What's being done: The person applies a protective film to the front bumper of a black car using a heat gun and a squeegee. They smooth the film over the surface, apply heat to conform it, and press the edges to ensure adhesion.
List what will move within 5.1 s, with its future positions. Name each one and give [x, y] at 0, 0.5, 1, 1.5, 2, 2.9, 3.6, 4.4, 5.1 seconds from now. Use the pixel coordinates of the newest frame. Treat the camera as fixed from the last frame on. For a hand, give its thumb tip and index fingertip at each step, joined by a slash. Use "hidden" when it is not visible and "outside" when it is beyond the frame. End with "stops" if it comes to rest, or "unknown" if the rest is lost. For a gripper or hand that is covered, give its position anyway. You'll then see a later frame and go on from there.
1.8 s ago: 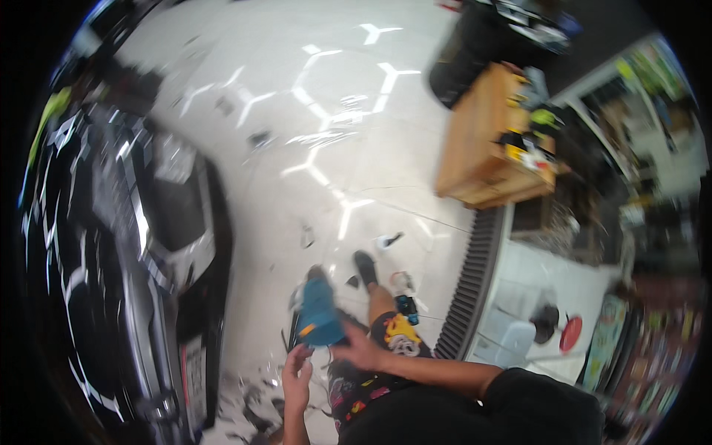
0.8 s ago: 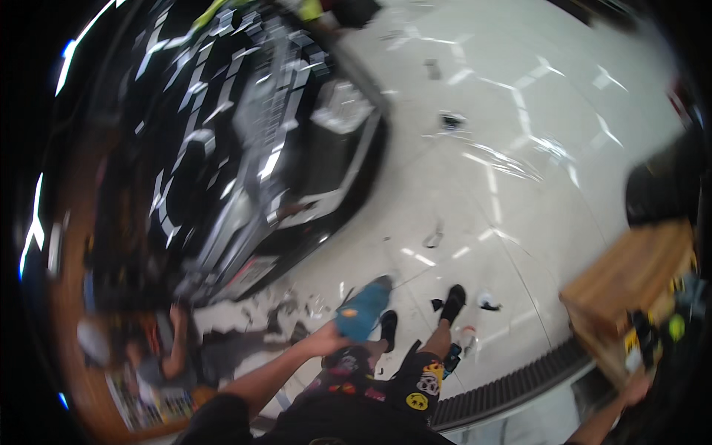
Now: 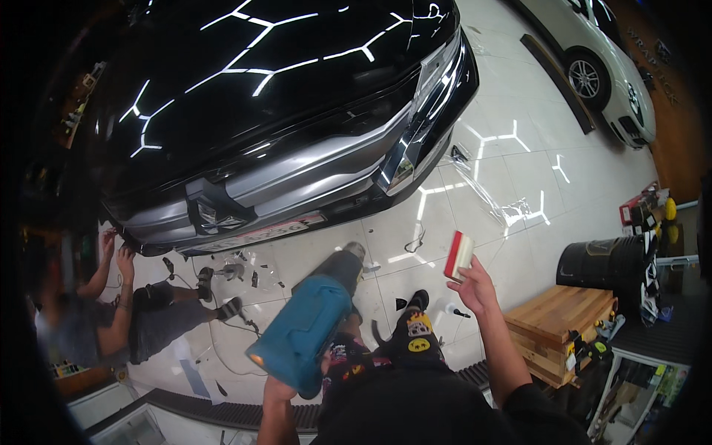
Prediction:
teal heat gun: [310, 324] [403, 237] [441, 158] [440, 149] [426, 167] [341, 299] [350, 284] [344, 293] [351, 285]
red and white squeegee: [458, 256] [445, 219] [459, 168] [455, 152] [444, 155] [422, 86] [428, 88] [442, 83] [437, 85]
left hand: [317, 373]/[325, 340] [382, 284]/[383, 233] [430, 193]/[421, 148] [429, 182]/[421, 137] [430, 205]/[410, 166] [352, 349]/[332, 325] [358, 336]/[345, 307] [347, 352]/[339, 321] [350, 346]/[342, 311]
right hand: [463, 269]/[460, 251] [447, 231]/[438, 213] [453, 190]/[444, 181] [446, 169]/[436, 166] [444, 164]/[435, 162] [426, 80]/[424, 83] [431, 82]/[431, 84] [444, 77]/[446, 76] [439, 78]/[440, 78]

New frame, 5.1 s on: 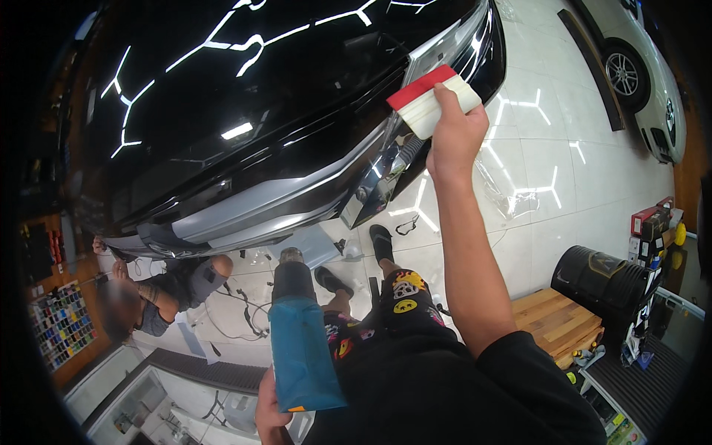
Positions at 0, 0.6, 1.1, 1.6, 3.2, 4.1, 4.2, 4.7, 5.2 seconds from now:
teal heat gun: [301, 339] [323, 346] [366, 336] [377, 264] [292, 300] [277, 313] [282, 315] [303, 301] [247, 328]
red and white squeegee: [432, 100] [429, 87] [441, 171] [461, 187] [378, 144] [342, 150] [359, 165] [389, 202] [309, 158]
left hand: [295, 399]/[291, 367] [319, 406]/[317, 374] [333, 386]/[331, 333] [344, 333]/[331, 253] [267, 346]/[271, 299] [257, 361]/[260, 314] [258, 361]/[264, 315] [271, 353]/[275, 296] [235, 376]/[239, 337]
right hand: [439, 83]/[442, 81] [436, 71]/[438, 68] [453, 157]/[454, 147] [456, 190]/[457, 182] [395, 128]/[389, 127] [353, 139]/[354, 134] [371, 155]/[370, 148] [395, 190]/[386, 172] [320, 146]/[322, 143]

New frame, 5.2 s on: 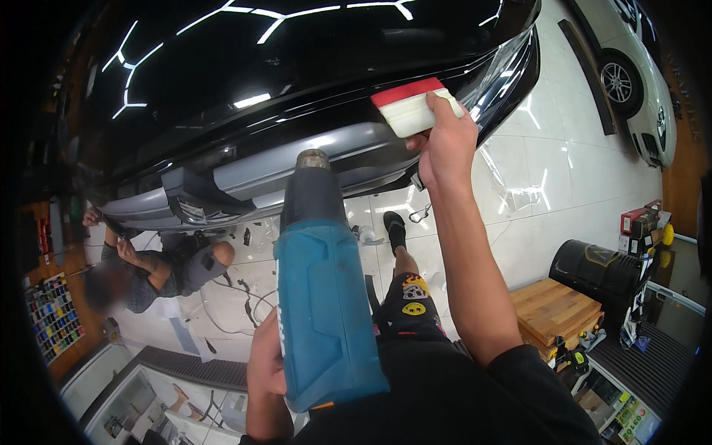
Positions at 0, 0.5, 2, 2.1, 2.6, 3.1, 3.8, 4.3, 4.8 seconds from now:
teal heat gun: [325, 295] [314, 308] [279, 296] [269, 293] [263, 280] [262, 339] [265, 340] [264, 346] [264, 317]
red and white squeegee: [415, 106] [405, 101] [418, 167] [407, 163] [373, 140] [324, 123] [336, 147] [322, 122] [356, 239]
left hand: [311, 359]/[306, 310] [294, 368]/[294, 321] [271, 364]/[266, 309] [268, 359]/[263, 309] [263, 349]/[251, 298] [271, 372]/[269, 353] [271, 362]/[273, 353] [272, 365]/[272, 356] [261, 348]/[262, 328]
right hand: [433, 95]/[427, 95] [418, 90]/[417, 90] [435, 158]/[432, 151] [428, 155]/[424, 148] [390, 127]/[386, 126] [334, 110]/[336, 106] [349, 130]/[348, 126] [336, 112]/[338, 112] [370, 238]/[380, 219]

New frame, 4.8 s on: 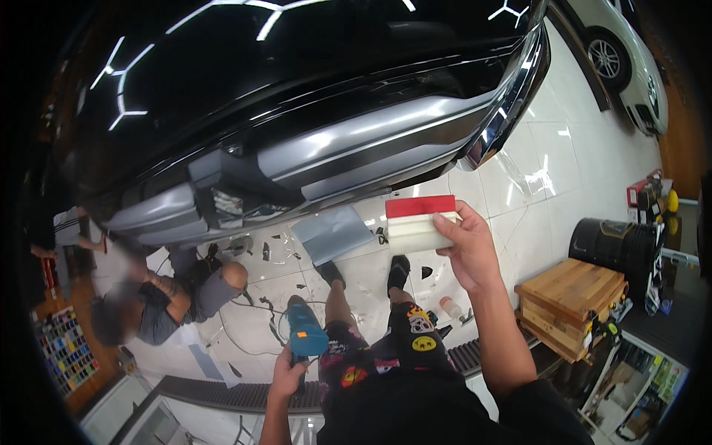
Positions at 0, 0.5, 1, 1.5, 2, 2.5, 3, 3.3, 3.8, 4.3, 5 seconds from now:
teal heat gun: [305, 330] [292, 308] [294, 310] [298, 306] [296, 307] [295, 304] [298, 303] [294, 304] [278, 330] [253, 277] [217, 275]
red and white squeegee: [422, 222] [378, 163] [400, 113] [398, 105] [391, 111] [351, 128] [343, 123] [347, 134] [379, 159] [393, 200] [384, 207]
left hand: [305, 366]/[303, 344] [280, 338]/[283, 312] [280, 340]/[281, 313] [282, 337]/[285, 309] [280, 338]/[283, 311] [283, 337]/[283, 306] [286, 336]/[284, 304] [283, 340]/[281, 308] [269, 376]/[271, 347] [257, 363]/[250, 325] [213, 351]/[204, 314]
right hand: [439, 218]/[442, 199] [375, 171]/[384, 143] [422, 92]/[415, 93] [418, 81]/[411, 84] [410, 93]/[405, 92] [367, 105]/[366, 104] [359, 98]/[355, 102] [362, 115]/[360, 115] [398, 139]/[396, 131] [415, 183]/[411, 170] [405, 190]/[402, 179]

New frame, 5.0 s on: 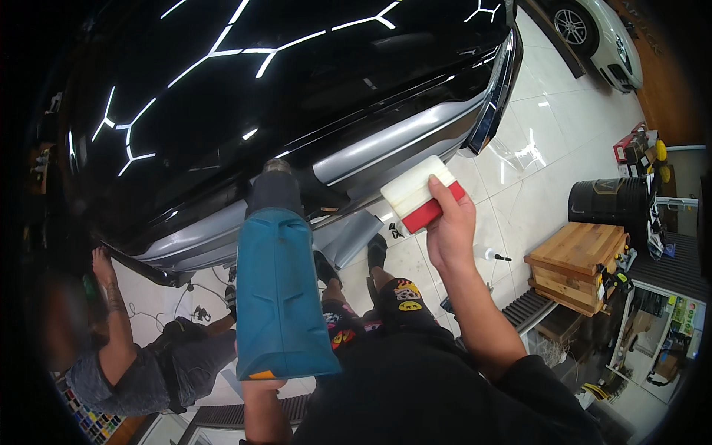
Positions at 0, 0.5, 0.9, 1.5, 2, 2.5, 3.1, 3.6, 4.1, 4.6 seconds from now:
teal heat gun: [279, 280] [351, 263] [333, 254] [343, 258] [274, 296] [365, 251] [256, 338] [245, 338] stops
red and white squeegee: [423, 194] [442, 209] [444, 200] [449, 187] [424, 181] [468, 175] [365, 147] [358, 140] [358, 141] [339, 155]
left hand: [287, 350]/[271, 319] [331, 336]/[325, 270] [315, 321]/[308, 257] [322, 325]/[316, 265] [277, 367]/[266, 314] [332, 333]/[333, 254] [267, 365]/[268, 354] [257, 362]/[260, 351] stops
right hand: [438, 178]/[431, 171] [458, 195]/[449, 188] [459, 188]/[452, 180] [463, 176]/[455, 167] [441, 167]/[435, 159] [481, 163]/[473, 156] [375, 128]/[371, 130] [365, 124]/[364, 126] [369, 127]/[369, 128] [348, 140]/[349, 139]

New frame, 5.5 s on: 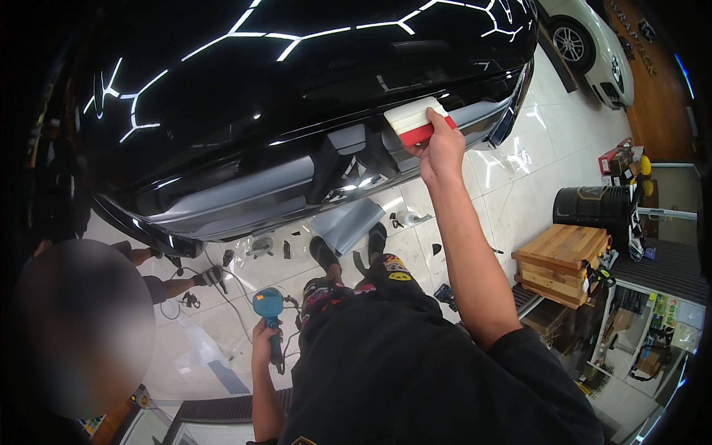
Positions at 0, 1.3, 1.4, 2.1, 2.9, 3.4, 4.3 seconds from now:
red and white squeegee: [418, 120] [415, 130] [411, 126] [410, 123] [422, 119] [413, 115] [429, 131]

